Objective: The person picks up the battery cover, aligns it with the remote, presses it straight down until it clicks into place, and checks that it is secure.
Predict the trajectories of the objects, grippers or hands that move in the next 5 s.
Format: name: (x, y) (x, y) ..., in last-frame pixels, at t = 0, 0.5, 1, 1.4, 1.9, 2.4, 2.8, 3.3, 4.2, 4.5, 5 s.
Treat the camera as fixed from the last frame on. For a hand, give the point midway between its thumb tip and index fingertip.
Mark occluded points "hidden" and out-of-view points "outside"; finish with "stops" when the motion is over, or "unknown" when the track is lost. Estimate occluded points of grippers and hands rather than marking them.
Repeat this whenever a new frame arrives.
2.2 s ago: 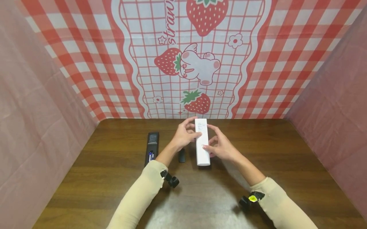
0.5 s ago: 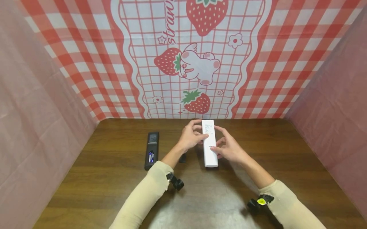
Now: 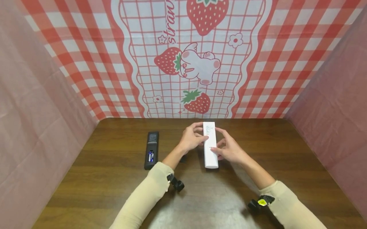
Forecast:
white remote control: (210, 145) (211, 146) (211, 149) (211, 151) (212, 152) stops
left hand: (209, 130) (209, 132) (210, 135) (209, 137) (210, 139) (210, 140) (210, 141) (211, 142) (207, 138) (205, 137) (200, 134)
right hand: (216, 138) (217, 140) (217, 142) (217, 144) (217, 145) (217, 147) (216, 147) (216, 147) (217, 147) (218, 144) (219, 142)

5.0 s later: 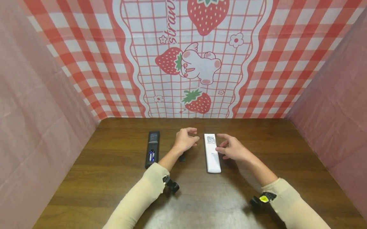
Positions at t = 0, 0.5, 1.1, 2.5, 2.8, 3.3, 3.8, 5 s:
left hand: (201, 133) (199, 133) (193, 132) (176, 130) (173, 130) (168, 129) (163, 129) (158, 129)
right hand: (219, 142) (217, 141) (214, 142) (207, 141) (204, 142) (200, 142) (196, 141) (183, 141)

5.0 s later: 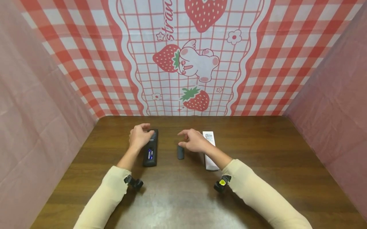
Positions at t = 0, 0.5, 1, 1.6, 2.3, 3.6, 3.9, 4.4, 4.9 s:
left hand: (156, 127) (157, 128) (157, 130) (156, 132) stops
right hand: (182, 139) (180, 141) (180, 145) (180, 146) (182, 148) stops

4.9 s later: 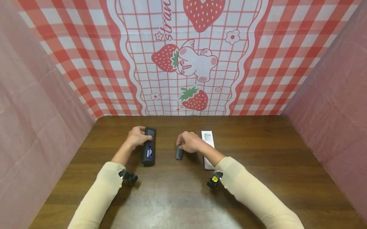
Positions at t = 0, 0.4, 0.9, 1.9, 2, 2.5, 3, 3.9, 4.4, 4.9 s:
black remote control: (149, 146) (149, 146) (149, 145) (148, 145) (149, 145) (148, 144) (149, 142) (152, 141) (153, 140) (156, 139)
black battery cover: (179, 153) (179, 152) (178, 153) (178, 153) (178, 153) (179, 153) (178, 152) (182, 151) (185, 150) (188, 149)
left hand: (153, 133) (153, 133) (152, 133) (151, 131) (151, 131) (151, 130) (152, 128) (155, 127) (157, 125) (159, 124)
right hand: (182, 146) (182, 146) (182, 146) (181, 146) (181, 146) (182, 146) (182, 145) (186, 144) (189, 144) (192, 143)

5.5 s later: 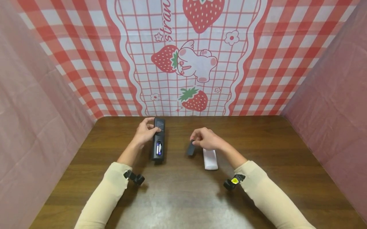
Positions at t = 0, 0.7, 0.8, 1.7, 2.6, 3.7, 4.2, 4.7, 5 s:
black remote control: (159, 139) (163, 139) (165, 139) (171, 138) (175, 137) (179, 137) (181, 137) stops
black battery cover: (191, 148) (196, 147) (197, 146) (201, 144) stops
left hand: (161, 124) (166, 124) (167, 124) (173, 122) (176, 121) (180, 121) (182, 120) stops
right hand: (196, 142) (200, 141) (201, 140) (206, 138) stops

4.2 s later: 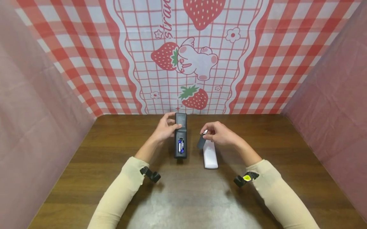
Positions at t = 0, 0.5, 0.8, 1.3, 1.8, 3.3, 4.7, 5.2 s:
black remote control: (181, 135) (183, 136) (183, 136) (185, 135) (186, 136) (190, 136) stops
black battery cover: (202, 141) (201, 141) (201, 141) (200, 141) (198, 141) (193, 144) stops
left hand: (182, 119) (183, 119) (184, 119) (186, 119) (187, 119) (191, 120) stops
right hand: (205, 136) (205, 136) (205, 135) (204, 135) (202, 135) (196, 137) (193, 138) (192, 139)

